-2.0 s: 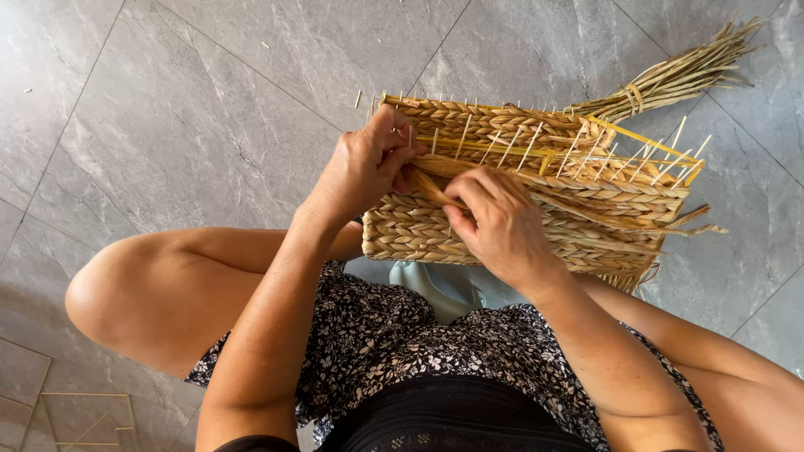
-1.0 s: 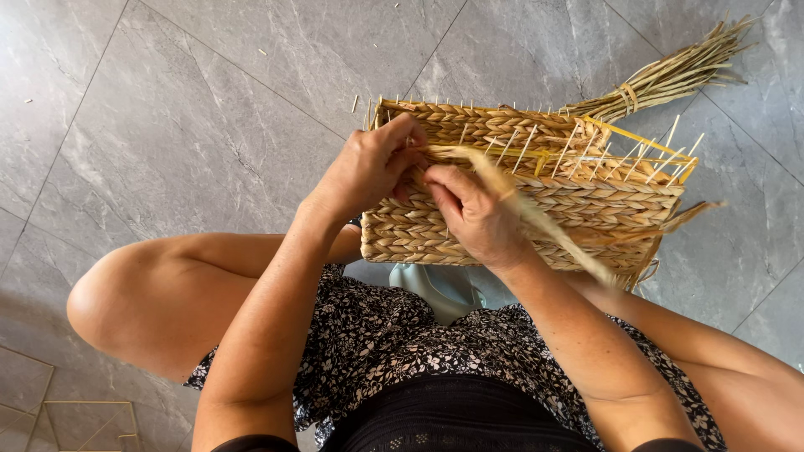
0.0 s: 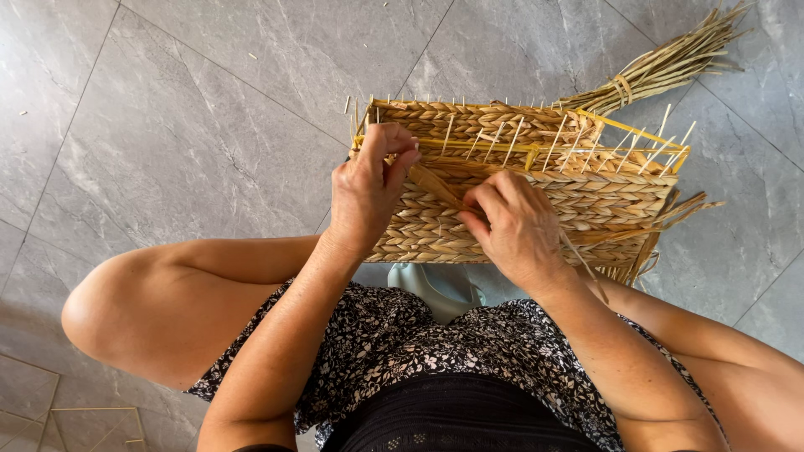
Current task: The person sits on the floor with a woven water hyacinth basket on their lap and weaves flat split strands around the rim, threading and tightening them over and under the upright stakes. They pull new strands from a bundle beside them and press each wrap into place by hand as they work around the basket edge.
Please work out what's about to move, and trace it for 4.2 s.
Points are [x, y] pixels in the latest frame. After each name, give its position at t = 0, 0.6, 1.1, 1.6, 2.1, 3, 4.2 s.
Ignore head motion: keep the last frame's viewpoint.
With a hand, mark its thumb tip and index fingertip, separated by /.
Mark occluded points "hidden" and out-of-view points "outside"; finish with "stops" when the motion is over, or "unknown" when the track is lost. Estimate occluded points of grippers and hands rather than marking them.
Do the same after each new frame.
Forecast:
flat split weaving strands: [459, 195] [476, 154] [486, 146] [471, 172] [473, 183] [486, 168] [499, 139]
left hand: [413, 151]/[400, 136] [437, 158]/[426, 155] [423, 161]/[418, 159] [432, 151]/[427, 151] [440, 157]/[438, 155] [444, 160]/[450, 146] [441, 159]/[441, 147]
right hand: [461, 218]/[476, 203] [500, 151]/[509, 139] [451, 163]/[447, 136] [457, 179]/[462, 153] [497, 185]/[521, 183] [520, 184]/[511, 172] [470, 161]/[475, 145]

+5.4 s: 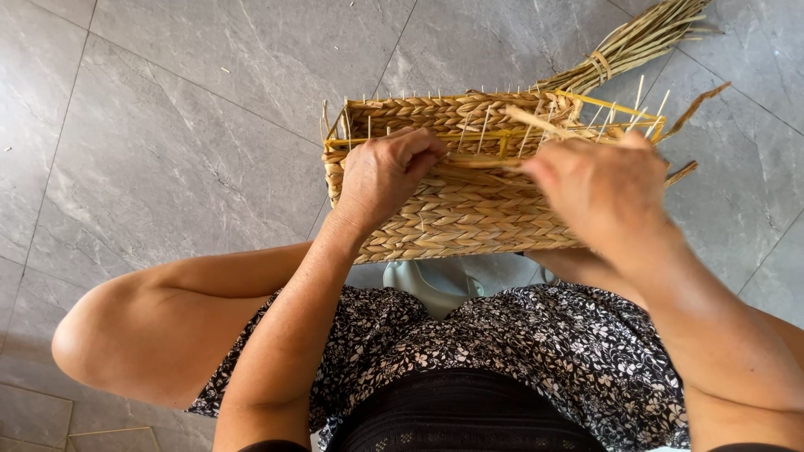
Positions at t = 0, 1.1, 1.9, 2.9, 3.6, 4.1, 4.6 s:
flat split weaving strands: [487, 164] [484, 168] [497, 136] [488, 174] [478, 178] [517, 154] [517, 137]
left hand: [435, 155]/[440, 148] [434, 144]/[426, 132] [443, 153]/[436, 144] [458, 137]/[457, 141] [456, 136]/[448, 124] [474, 157]/[463, 150] [458, 156]/[450, 151]
right hand: [525, 166]/[546, 173] [486, 199]/[496, 194] [473, 149]/[470, 127] [513, 170]/[532, 166] [482, 189]/[493, 184] [541, 140]/[555, 128] [489, 154]/[481, 121]

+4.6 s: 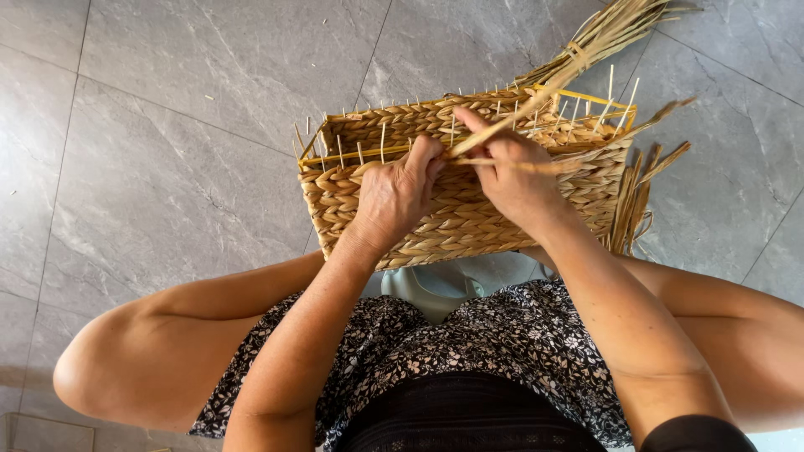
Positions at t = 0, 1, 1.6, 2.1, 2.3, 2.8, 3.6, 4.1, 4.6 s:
flat split weaving strands: [496, 136] [484, 159] [513, 161] [489, 164] [490, 167] [498, 144] [474, 157] [468, 153] [461, 141]
left hand: [439, 161]/[430, 156] [457, 149]/[455, 145] [452, 153]/[445, 143] [451, 145]/[439, 139] [454, 145]/[445, 133] [460, 180]/[454, 170] [459, 189]/[456, 175] [456, 178]/[449, 167] [458, 158]/[442, 142]
right hand: [472, 155]/[461, 123] [485, 167]/[494, 154] [585, 166]/[597, 161] [478, 194]/[485, 182] [502, 188]/[508, 174] [536, 114]/[536, 110] [485, 164]/[480, 153] [478, 140]/[487, 133] [486, 134]/[499, 130]

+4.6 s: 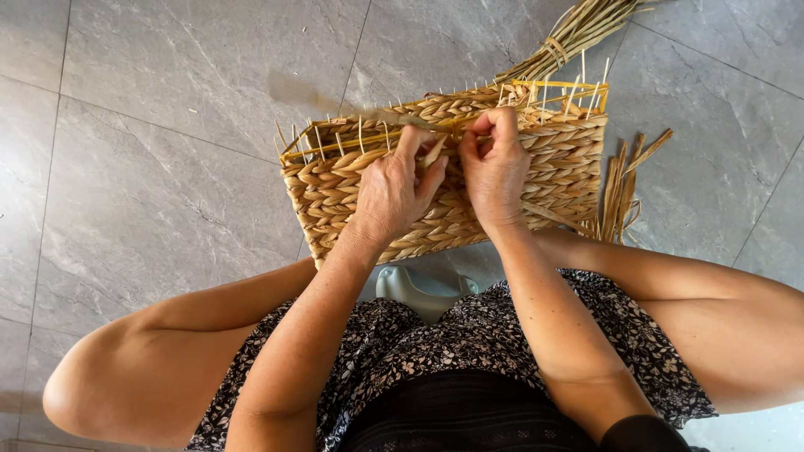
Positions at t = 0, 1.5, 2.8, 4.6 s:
flat split weaving strands: [446, 141] [485, 151] [498, 149] [494, 107]
left hand: [443, 157]/[427, 142] [442, 150]/[430, 141] [434, 157]/[457, 142] [446, 137]/[445, 129]
right hand: [471, 132]/[482, 127] [522, 146]/[529, 138] [559, 145]/[551, 149] [473, 141]/[472, 131]

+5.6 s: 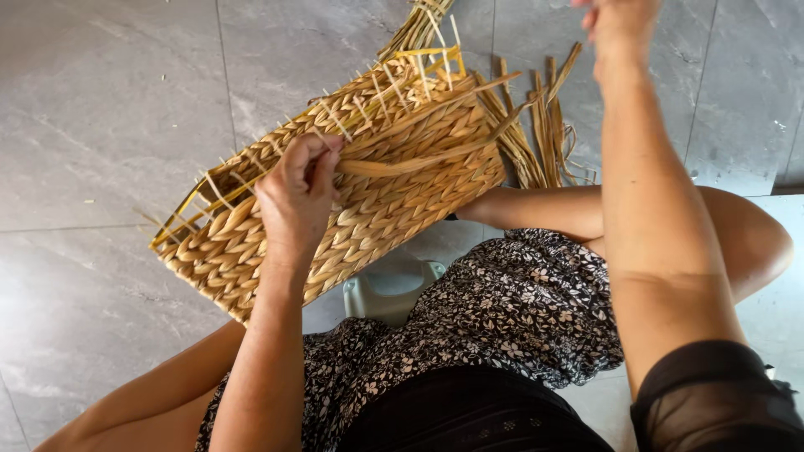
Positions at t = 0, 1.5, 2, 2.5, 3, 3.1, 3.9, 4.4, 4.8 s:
flat split weaving strands: [421, 144] [431, 162] [401, 171] [401, 170] [399, 161] [398, 163] [374, 130] [417, 130] [426, 143]
long water hyacinth strand: hidden hidden [495, 133] [496, 137] [501, 133] [479, 128] [506, 149] [476, 161] [452, 170]
left hand: [332, 148]/[333, 144] [351, 173]/[340, 164] [363, 183]/[355, 181] [372, 193]/[369, 192] [364, 159]/[344, 154] [364, 159]/[353, 148] [371, 162]/[364, 156] [370, 139]/[368, 135] [384, 142]/[387, 134]

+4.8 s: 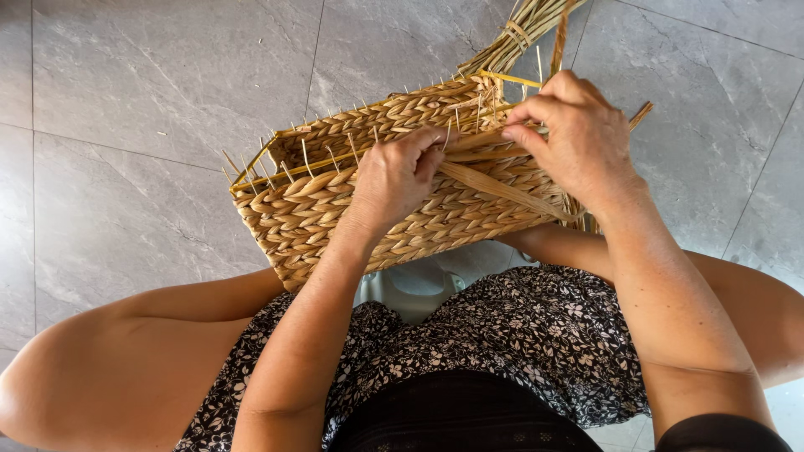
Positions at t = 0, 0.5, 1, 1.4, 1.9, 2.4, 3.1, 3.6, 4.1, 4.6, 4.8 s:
flat split weaving strands: [484, 157] [490, 155] [471, 154] [482, 141] [493, 114] [499, 122] [488, 151] [494, 145] [498, 142] [490, 128] [485, 131]
long water hyacinth strand: [502, 188] [502, 187] [571, 127] hidden hidden hidden hidden hidden hidden hidden hidden
left hand: [446, 146]/[450, 139] [426, 138]/[428, 128] [445, 144]/[435, 136] [460, 157]/[459, 151] [446, 143]/[437, 134] [450, 144]/[450, 129] [458, 137]/[463, 127] [452, 138]/[448, 127] [478, 138]/[468, 136] [462, 143]/[457, 136] [461, 133]/[459, 130]
right hand: [505, 141]/[517, 127] [550, 140]/[580, 133] [471, 185]/[489, 162] [485, 153]/[488, 136] [474, 160]/[470, 146] [471, 158]/[472, 150] [507, 153]/[538, 147] [501, 187]/[511, 170] [515, 132]/[514, 130] [489, 137]/[482, 122] [491, 143]/[494, 140]

